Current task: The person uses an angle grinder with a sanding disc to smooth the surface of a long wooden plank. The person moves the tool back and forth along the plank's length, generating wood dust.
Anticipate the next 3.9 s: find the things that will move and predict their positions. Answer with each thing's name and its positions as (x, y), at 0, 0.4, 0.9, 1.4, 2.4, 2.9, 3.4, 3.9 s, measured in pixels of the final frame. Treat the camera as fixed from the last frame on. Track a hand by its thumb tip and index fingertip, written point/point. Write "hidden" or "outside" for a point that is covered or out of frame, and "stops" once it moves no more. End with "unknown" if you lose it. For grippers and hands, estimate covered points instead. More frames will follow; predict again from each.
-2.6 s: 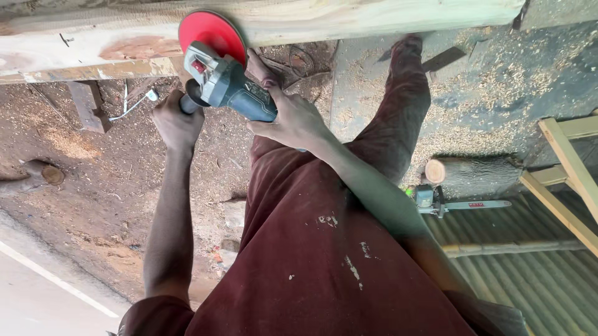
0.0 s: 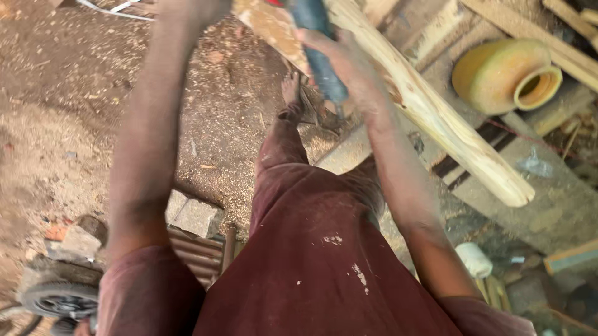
angle grinder with red sanding disc: (308, 13) (433, 143) (351, 95) (421, 160) (420, 181) (442, 187) (368, 108) (479, 220)
left hand: (227, 1)/(220, 5) (373, 129)/(370, 128) (273, 80)/(272, 80) (359, 133)/(356, 131) (379, 146)/(376, 148) (401, 156)/(401, 156) (321, 87)/(316, 80) unknown
right hand: (308, 46)/(311, 50) (424, 181)/(417, 178) (360, 136)/(351, 129) (421, 194)/(411, 188) (414, 206)/(414, 195) (430, 210)/(423, 206) (381, 152)/(377, 141) (470, 232)/(459, 226)

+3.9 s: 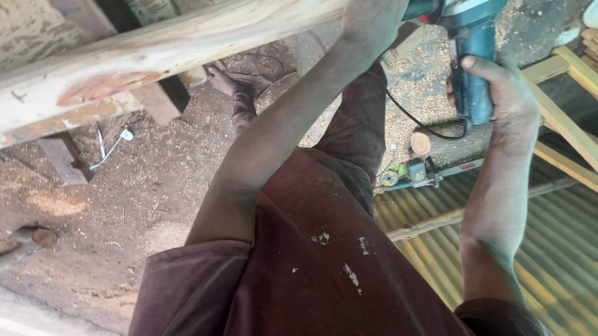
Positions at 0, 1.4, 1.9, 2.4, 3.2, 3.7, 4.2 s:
angle grinder with red sanding disc: (470, 23) (238, 87) (370, 49) (342, 67) (476, 63) (521, 50) (569, 38)
long pale wooden plank: (149, 61) (149, 61) (149, 61) (149, 61) (149, 61) (149, 61) (161, 76)
right hand: (459, 62)/(453, 57) (262, 130)/(265, 109) (380, 99)/(375, 83) (356, 120)/(361, 105) (457, 102)/(459, 88) (471, 106)/(473, 87) (515, 110)/(511, 85)

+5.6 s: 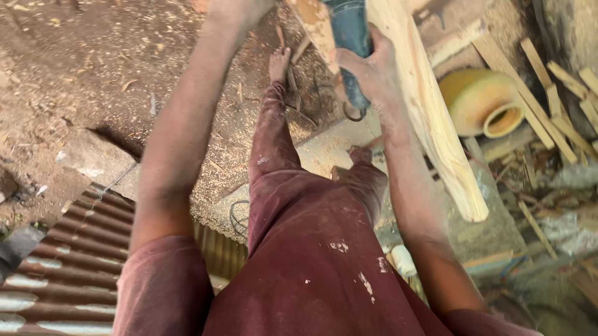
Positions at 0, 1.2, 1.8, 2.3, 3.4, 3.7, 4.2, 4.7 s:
angle grinder with red sanding disc: (347, 19) (385, 103) (384, 49) (401, 117) (355, 113) (440, 181) (289, 33) (440, 190)
left hand: outside/(267, 0) (318, 80)/(316, 80) (324, 39)/(323, 38) (335, 92)/(331, 90) (304, 87)/(299, 90) (402, 142)/(403, 143) outside (409, 152)/(407, 156)
right hand: (337, 64)/(351, 39) (378, 140)/(377, 126) (378, 93)/(378, 76) (390, 154)/(386, 144) (361, 152)/(369, 132) (420, 193)/(419, 188) (310, 94)/(311, 79) (425, 206)/(421, 201)

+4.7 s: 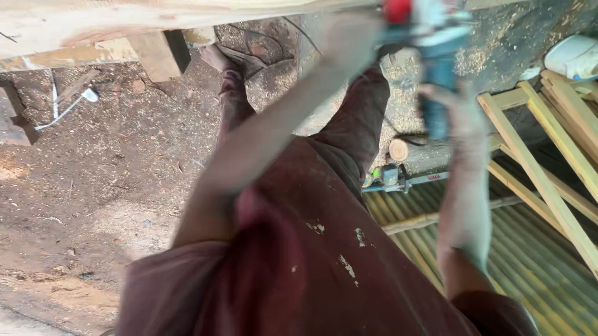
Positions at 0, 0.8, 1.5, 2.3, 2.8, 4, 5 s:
angle grinder with red sanding disc: (439, 45) (228, 71) (325, 49) (486, 50) (396, 36) (47, 23) (180, 44)
left hand: (364, 34)/(365, 41) (182, 67)/(177, 72) (253, 55)/(254, 51) (406, 29)/(406, 26) (319, 34)/(317, 29) (51, 69)/(42, 70) (149, 69)/(161, 87)
right hand: (421, 90)/(420, 83) (252, 110)/(258, 73) (333, 95)/(330, 91) (480, 89)/(467, 86) (397, 83)/(392, 81) (62, 84)/(91, 61) (201, 103)/(210, 51)

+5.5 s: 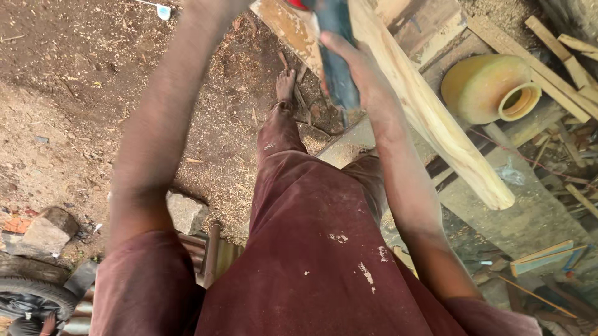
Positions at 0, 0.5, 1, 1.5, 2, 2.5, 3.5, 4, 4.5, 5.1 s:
angle grinder with red sanding disc: (332, 21) (324, 16) (380, 113) (379, 108) (387, 88) (393, 82) (336, 60) (462, 174) (323, 55) (468, 184)
right hand: (332, 44)/(324, 61) (319, 38)/(318, 55) (366, 143)/(372, 135) (370, 145)/(375, 127) (382, 127)/(380, 117) (391, 120)/(383, 114) (340, 103)/(353, 73) (446, 196)/(441, 190) (321, 69)/(317, 40) (458, 200)/(447, 197)

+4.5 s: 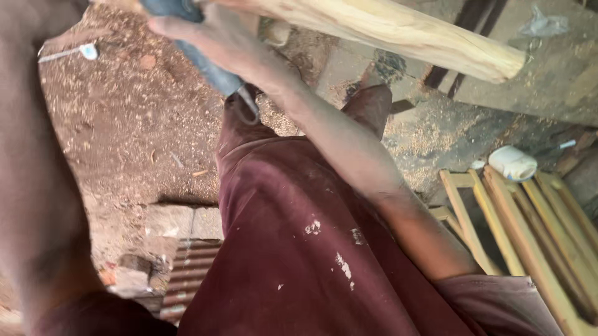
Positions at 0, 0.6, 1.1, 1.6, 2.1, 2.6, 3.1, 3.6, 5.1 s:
angle grinder with red sanding disc: (178, 15) (470, 80) (178, 19) (458, 92) (226, 44) (452, 98) (292, 45) (371, 88) (417, 131)
right hand: (164, 36)/outside (453, 108)/(443, 109) (204, 79)/(222, 44) (446, 121)/(438, 116) (253, 92)/(260, 62) (429, 128)/(432, 121) (306, 93)/(302, 81) (366, 123)/(369, 109) (412, 142)/(415, 134)

